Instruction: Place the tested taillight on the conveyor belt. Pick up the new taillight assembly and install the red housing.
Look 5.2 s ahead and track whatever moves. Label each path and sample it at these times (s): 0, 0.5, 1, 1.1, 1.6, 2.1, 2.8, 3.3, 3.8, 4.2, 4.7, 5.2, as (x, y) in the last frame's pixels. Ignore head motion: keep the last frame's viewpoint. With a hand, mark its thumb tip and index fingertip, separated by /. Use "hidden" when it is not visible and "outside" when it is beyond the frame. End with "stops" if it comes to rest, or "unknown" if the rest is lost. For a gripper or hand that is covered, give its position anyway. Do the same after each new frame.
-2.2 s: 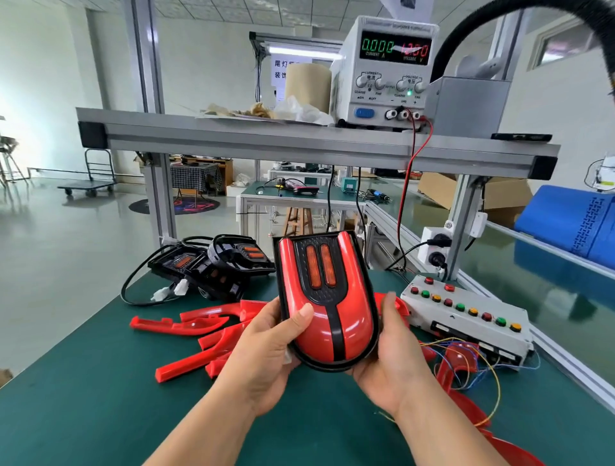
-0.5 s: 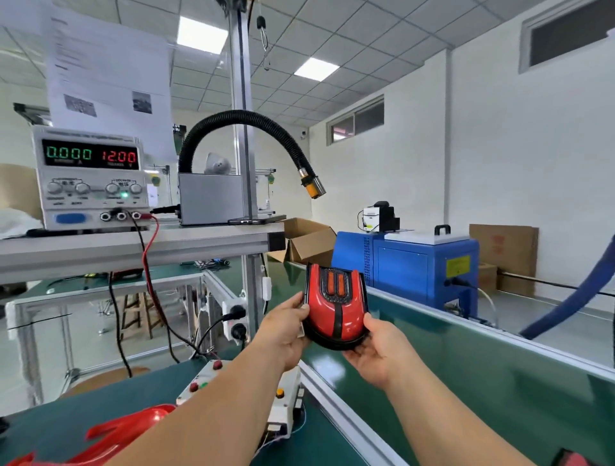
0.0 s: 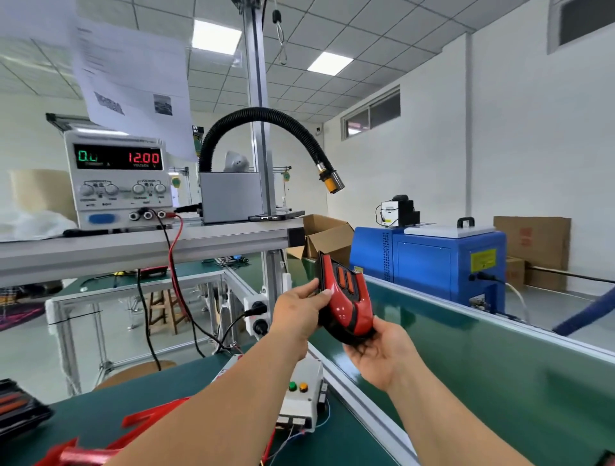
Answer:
red and black taillight: (344, 300) (423, 356) outside outside outside outside outside hidden hidden hidden hidden hidden
left hand: (330, 292)/(320, 281) (383, 339)/(388, 324) (593, 445)/(601, 422) outside outside outside (457, 445)/(446, 409) (133, 465)/(126, 426) outside outside outside outside
right hand: (367, 319)/(347, 321) (451, 377)/(426, 375) outside outside outside outside outside (213, 435)/(193, 460) (34, 444)/outside (11, 460)/outside outside outside

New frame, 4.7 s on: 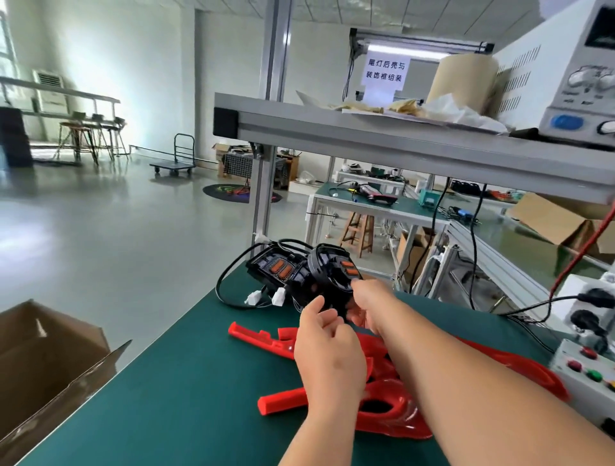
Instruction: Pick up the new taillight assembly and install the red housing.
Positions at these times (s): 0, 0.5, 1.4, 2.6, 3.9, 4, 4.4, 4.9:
black taillight assembly with cable: (336, 270) (337, 269) (425, 418) outside outside outside outside outside
curved red housing piece: hidden hidden hidden (477, 390) outside outside outside outside
left hand: (336, 320)/(323, 291) (326, 330)/(320, 297) (360, 301)/(405, 334) (361, 332)/(338, 270) outside outside outside outside/(406, 423)
right hand: (350, 285)/(347, 292) (344, 286)/(343, 292) (506, 439)/outside (504, 399)/(492, 379) outside outside outside outside

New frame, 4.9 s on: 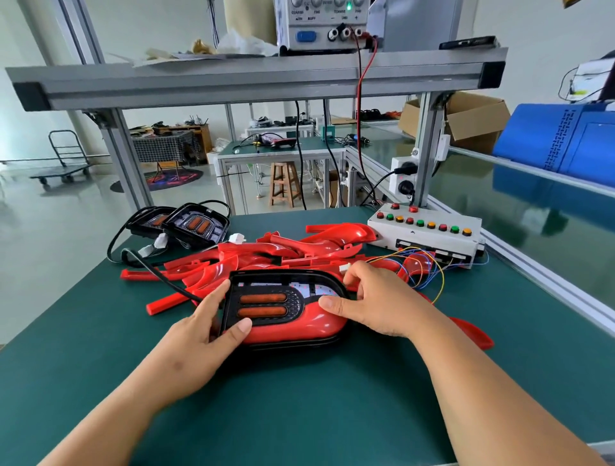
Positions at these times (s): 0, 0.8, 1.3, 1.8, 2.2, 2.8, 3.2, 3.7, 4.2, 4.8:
black taillight assembly with cable: (285, 308) (299, 260) (299, 262) (296, 262) (296, 261) (293, 262) (293, 262) (299, 261) (312, 249) (329, 241)
curved red housing piece: (298, 328) (309, 283) (308, 284) (305, 285) (305, 285) (299, 287) (299, 285) (305, 283) (315, 266) (331, 254)
curved red housing piece: hidden hidden hidden hidden hidden hidden hidden hidden (222, 280) (236, 279)
curved red housing piece: (178, 300) (178, 300) (178, 300) (178, 300) (178, 300) (178, 300) (178, 300) (178, 300) (178, 300) (216, 290)
left hand: (247, 326)/(233, 274) (260, 286)/(266, 257) (256, 288)/(264, 265) (255, 289)/(263, 262) (263, 289)/(261, 255) (262, 291)/(258, 254) (266, 288)/(258, 252) (251, 282)/(264, 260) (218, 261)/(216, 245) (238, 288)/(241, 269)
right hand: (319, 301)/(342, 285) (340, 252)/(331, 244) (335, 255)/(326, 249) (330, 260)/(317, 252) (331, 259)/(318, 242) (318, 275)/(311, 250) (318, 271)/(315, 247) (329, 262)/(316, 252) (352, 242)/(331, 245) (374, 234)/(348, 238)

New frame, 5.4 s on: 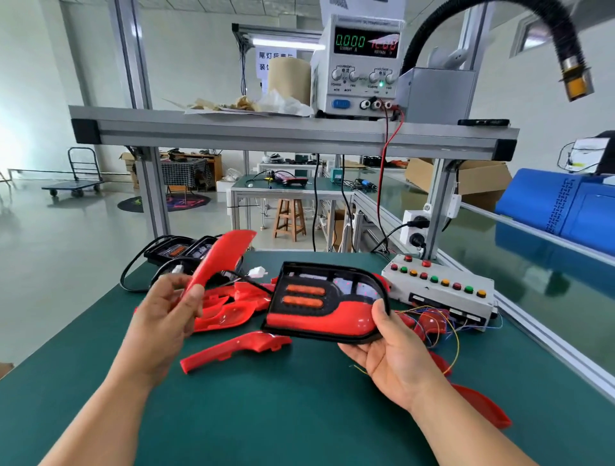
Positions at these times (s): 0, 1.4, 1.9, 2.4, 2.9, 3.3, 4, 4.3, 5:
black taillight assembly with cable: (325, 303) (300, 343) (308, 346) (309, 333) (306, 332) (296, 325) (294, 332) stops
curved red housing piece: (334, 322) (320, 368) (328, 368) (330, 359) (326, 357) (317, 349) (312, 358) stops
curved red housing piece: (217, 261) (316, 307) (321, 310) (324, 299) (320, 297) (311, 293) (308, 302) stops
left hand: (201, 287)/(204, 287) (289, 317)/(304, 293) (281, 300)/(290, 275) (268, 285)/(281, 289) (263, 282)/(273, 288) (253, 279)/(265, 283) (268, 286)/(269, 289) (267, 285)/(270, 290) (258, 282)/(271, 289)
right hand: (371, 301)/(350, 297) (352, 305)/(323, 306) (351, 304)/(332, 305) (362, 297)/(338, 298) (353, 297)/(334, 296) (334, 282)/(325, 288) (334, 289)/(326, 303) (335, 290)/(327, 301) (332, 295)/(326, 298)

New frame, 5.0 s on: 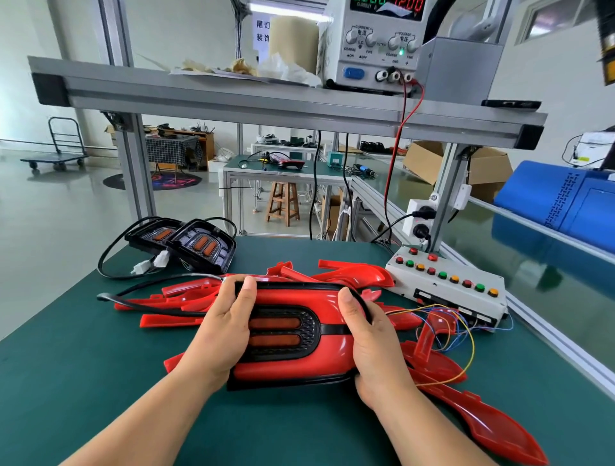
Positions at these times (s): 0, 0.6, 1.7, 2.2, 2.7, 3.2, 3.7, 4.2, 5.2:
black taillight assembly with cable: (292, 332) (293, 335) (293, 333) (323, 301) (303, 288) (305, 287) (304, 282) (313, 285) (293, 311)
curved red housing piece: (312, 362) (313, 364) (313, 363) (329, 334) (309, 322) (311, 321) (313, 312) (321, 315) (312, 342)
curved red housing piece: (309, 301) (309, 303) (310, 303) (339, 277) (323, 267) (325, 266) (324, 262) (331, 262) (310, 282)
left hand: (254, 275)/(269, 284) (271, 287)/(267, 285) (275, 286)/(270, 283) (283, 302)/(286, 296) (267, 303)/(276, 277) (270, 301)/(276, 275) (256, 294)/(276, 281) (256, 293)/(277, 281) (244, 260)/(272, 289)
right hand: (338, 293)/(329, 295) (331, 296)/(327, 297) (335, 292)/(328, 297) (374, 275)/(352, 291) (332, 314)/(338, 277) (333, 310)/(344, 273) (350, 297)/(336, 280) (361, 291)/(343, 276) (355, 277)/(334, 287)

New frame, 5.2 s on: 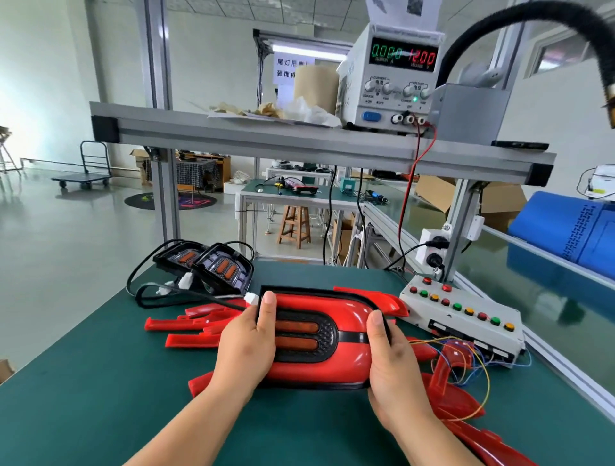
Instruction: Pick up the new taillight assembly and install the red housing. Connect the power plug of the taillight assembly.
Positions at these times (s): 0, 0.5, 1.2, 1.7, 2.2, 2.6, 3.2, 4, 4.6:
black taillight assembly with cable: (312, 336) (306, 372) (307, 378) stops
curved red housing piece: (329, 368) (324, 395) (323, 404) stops
curved red housing piece: (329, 308) (319, 336) (321, 347) stops
white plug on black cable: (251, 299) (251, 299) (272, 281) (290, 268) (290, 280) (282, 287) (283, 287) (320, 303) (360, 308)
white connector with colored wires: hidden (380, 344) (380, 344) (380, 344) (380, 344) (378, 345) (379, 346) (351, 316) (364, 310)
left hand: (269, 286)/(292, 314) (222, 268)/(231, 272) (268, 281)/(267, 276) (279, 268)/(278, 248) (277, 291)/(279, 288) (276, 293)/(278, 278) (277, 294)/(281, 280) (304, 308)/(313, 293) (340, 313)/(356, 299)
right hand: (373, 306)/(351, 314) (363, 318)/(341, 345) (360, 334)/(371, 375) (357, 334)/(373, 377) (356, 335)/(370, 375) (401, 334)/(400, 332) (387, 332)/(387, 334) (363, 314)/(360, 325) (372, 309)/(373, 325)

